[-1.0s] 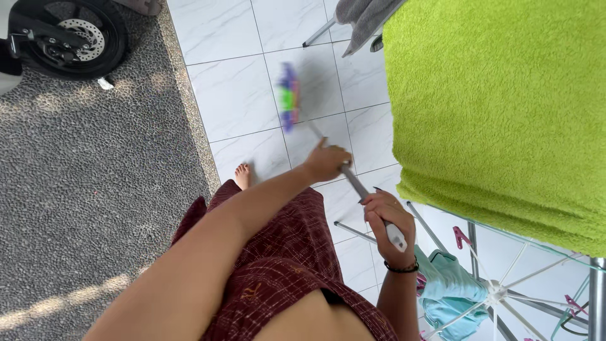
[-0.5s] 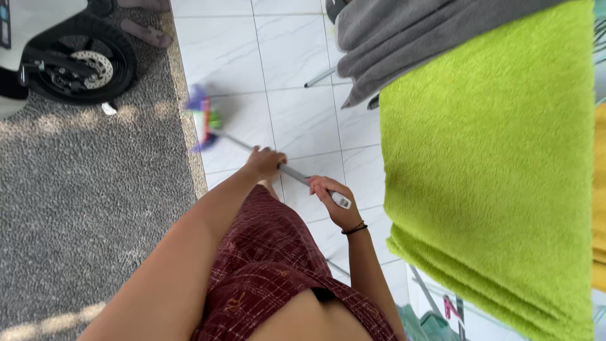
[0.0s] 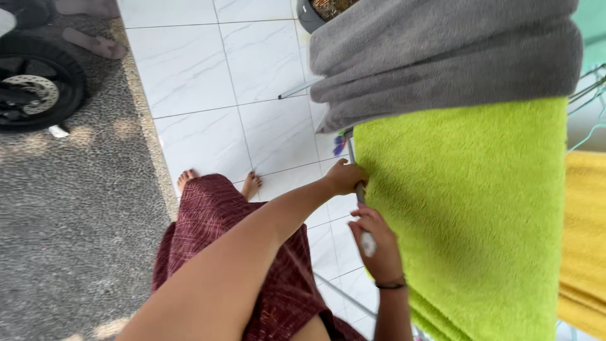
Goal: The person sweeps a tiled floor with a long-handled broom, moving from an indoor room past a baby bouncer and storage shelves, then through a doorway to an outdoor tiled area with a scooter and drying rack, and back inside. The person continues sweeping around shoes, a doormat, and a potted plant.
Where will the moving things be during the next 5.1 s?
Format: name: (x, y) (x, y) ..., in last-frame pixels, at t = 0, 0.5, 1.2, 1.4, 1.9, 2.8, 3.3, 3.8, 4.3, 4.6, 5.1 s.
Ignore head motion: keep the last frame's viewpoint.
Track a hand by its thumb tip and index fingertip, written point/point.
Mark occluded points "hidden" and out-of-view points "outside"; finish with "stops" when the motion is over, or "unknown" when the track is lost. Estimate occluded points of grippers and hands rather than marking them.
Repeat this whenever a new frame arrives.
long-handled broom with purple and green bristles: (356, 177) (326, 186) (310, 143) (256, 154) (345, 162) (368, 167) (279, 167) (222, 138) (296, 123) (254, 116) (278, 89)
left hand: (359, 189)/(363, 187) (335, 210)/(337, 204) (325, 156)/(324, 153) (278, 165)/(284, 159) (360, 183)/(356, 179) (366, 178)/(367, 181) (294, 186)/(298, 178) (243, 142)/(241, 137) (293, 131)/(299, 130) (259, 134)/(262, 125) (299, 113)/(303, 106)
right hand: (351, 225)/(355, 222) (332, 252)/(339, 250) (343, 209)/(347, 208) (317, 200)/(316, 198) (362, 237)/(361, 227) (355, 203)/(357, 200) (306, 195)/(310, 191) (298, 157)/(294, 154) (276, 160)/(281, 160) (270, 137)/(268, 137) (355, 115)/(344, 119)

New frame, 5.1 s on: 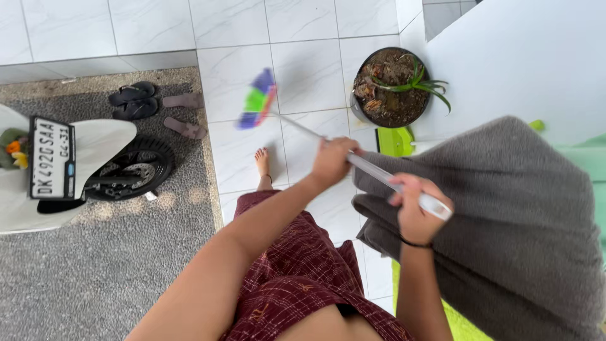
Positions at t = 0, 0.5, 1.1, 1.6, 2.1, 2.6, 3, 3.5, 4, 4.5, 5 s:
long-handled broom with purple and green bristles: (327, 144) (263, 149) (377, 101) (251, 137) (350, 82) (242, 126) (306, 121) (377, 80) (377, 103) (381, 102) (416, 99)
left hand: (347, 163)/(352, 157) (281, 156)/(283, 154) (390, 123)/(387, 119) (280, 140)/(272, 147) (372, 96)/(359, 101) (263, 139)/(265, 138) (336, 136)/(324, 138) (377, 107)/(376, 100) (374, 133)/(374, 129) (368, 134)/(372, 128) (394, 101)/(395, 104)
right hand: (402, 179)/(390, 182) (294, 169)/(291, 165) (385, 136)/(385, 132) (293, 148)/(289, 146) (388, 102)/(384, 102) (281, 122)/(276, 126) (409, 113)/(396, 123) (464, 101)/(455, 125) (431, 107)/(425, 120) (543, 205)/(515, 217) (474, 131)/(486, 137)

